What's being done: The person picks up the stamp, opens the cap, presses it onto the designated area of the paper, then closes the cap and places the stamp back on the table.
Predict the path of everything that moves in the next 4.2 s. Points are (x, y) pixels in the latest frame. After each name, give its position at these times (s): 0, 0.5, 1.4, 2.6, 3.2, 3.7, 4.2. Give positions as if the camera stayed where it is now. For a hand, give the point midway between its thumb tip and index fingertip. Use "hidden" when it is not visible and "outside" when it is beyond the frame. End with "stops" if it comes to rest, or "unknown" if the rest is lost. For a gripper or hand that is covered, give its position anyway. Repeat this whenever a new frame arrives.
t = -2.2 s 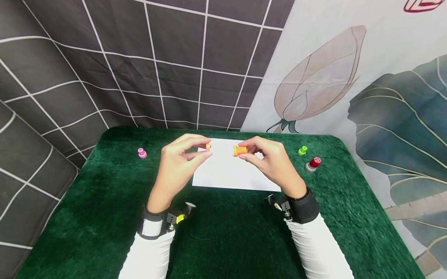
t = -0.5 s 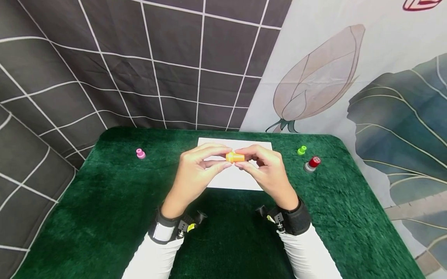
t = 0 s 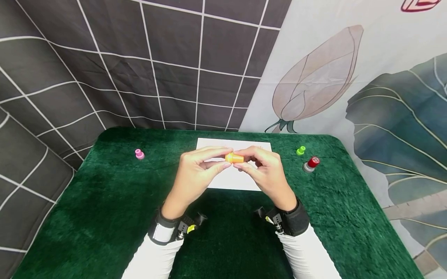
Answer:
orange stamp: (236, 158) (233, 161) (188, 141) (171, 153) (172, 154) hidden hidden
orange stamp cap: (228, 157) (225, 162) (185, 144) hidden hidden hidden hidden
left hand: (233, 159) (234, 160) (191, 142) (175, 154) (176, 150) (188, 151) (199, 160)
right hand: (238, 161) (235, 165) (250, 156) (286, 145) (298, 143) (302, 147) (302, 148)

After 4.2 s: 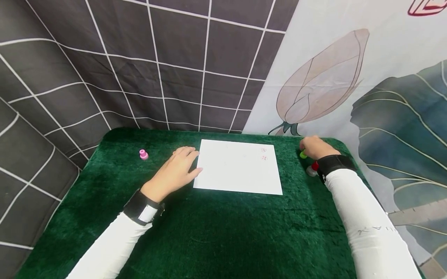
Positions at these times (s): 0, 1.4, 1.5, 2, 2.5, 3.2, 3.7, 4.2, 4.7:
green stamp: (304, 154) (266, 146) (264, 148) (259, 154) (251, 158) (252, 160) (262, 157) (262, 153) (253, 155)
green stamp cap: (303, 157) (259, 146) (257, 148) (251, 153) (243, 157) (243, 159) (229, 151) (216, 146) (208, 145)
left hand: (202, 162) (236, 150) (238, 151) (245, 155) (246, 158) (245, 160) (233, 154) (218, 148) (213, 146)
right hand: (306, 151) (270, 149) (269, 150) (263, 156) (255, 161) (255, 162) (263, 159) (265, 155) (257, 157)

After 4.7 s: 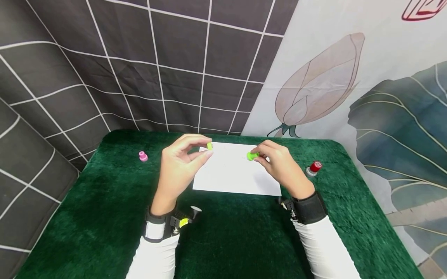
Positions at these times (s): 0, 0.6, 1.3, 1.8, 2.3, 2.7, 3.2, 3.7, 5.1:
green stamp: (253, 156) (248, 158) (245, 162) (245, 163) (244, 164) (243, 164) (246, 163) (252, 150) (248, 160)
green stamp cap: (210, 146) (206, 145) (204, 145) (206, 145) (209, 145) (210, 146) (208, 146) (213, 147) (237, 160)
left hand: (213, 148) (209, 147) (208, 146) (210, 146) (213, 146) (214, 147) (212, 147) (217, 149) (241, 162)
right hand: (256, 158) (250, 159) (246, 163) (246, 164) (246, 165) (246, 164) (247, 165) (253, 154) (252, 162)

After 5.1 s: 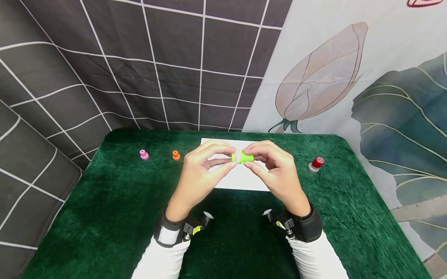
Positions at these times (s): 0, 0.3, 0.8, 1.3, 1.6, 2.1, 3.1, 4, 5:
green stamp: (246, 157) (245, 159) (246, 160) (241, 160) (238, 159) (222, 153) (153, 156) (133, 176) (134, 181)
green stamp cap: (234, 157) (236, 159) (237, 159) (232, 161) (231, 161) (218, 156) (152, 159) (136, 179) hidden
left hand: (238, 160) (239, 161) (241, 162) (242, 159) (240, 157) (227, 154) (157, 156) (139, 175) (142, 173)
right hand: (250, 160) (249, 161) (247, 162) (243, 161) (244, 160) (248, 157) (263, 160) (297, 151) (318, 149)

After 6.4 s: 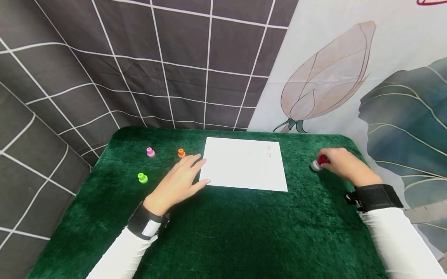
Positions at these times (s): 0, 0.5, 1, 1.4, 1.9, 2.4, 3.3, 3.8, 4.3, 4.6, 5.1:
red and grey stamp: (322, 160) (301, 155) (281, 157) (267, 158) (264, 159) (262, 159) (263, 159) (283, 151) (282, 150) (278, 152) (276, 157)
translucent grey stamp cap: (316, 166) (290, 158) (266, 158) (251, 158) (248, 158) (246, 159) (246, 158) (221, 144) (211, 142) stops
left hand: (210, 172) (226, 161) (241, 153) (253, 158) (254, 161) (252, 160) (255, 161) (231, 147) (218, 142) stops
right hand: (322, 163) (303, 157) (284, 159) (270, 161) (267, 163) (266, 163) (267, 162) (287, 153) (289, 152) (284, 153) (281, 157)

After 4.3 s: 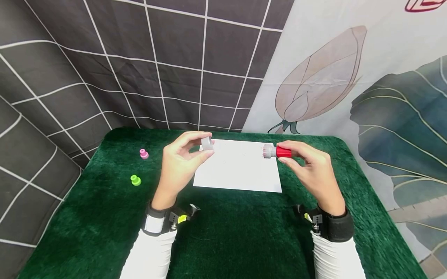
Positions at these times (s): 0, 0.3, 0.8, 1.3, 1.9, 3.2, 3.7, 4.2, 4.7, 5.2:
red and grey stamp: (277, 152) (273, 154) (271, 159) (267, 159) (266, 161) (266, 162) (272, 149) (263, 147) (253, 152) (249, 154)
translucent grey stamp cap: (207, 144) (203, 144) (205, 145) (202, 144) (203, 144) (204, 144) (209, 146) (220, 152) (228, 155) (228, 156)
left hand: (214, 144) (210, 144) (212, 146) (209, 144) (210, 145) (210, 145) (216, 147) (227, 152) (235, 156) (236, 157)
right hand: (284, 153) (279, 154) (275, 158) (269, 159) (269, 162) (269, 164) (274, 150) (267, 148) (258, 153) (253, 155)

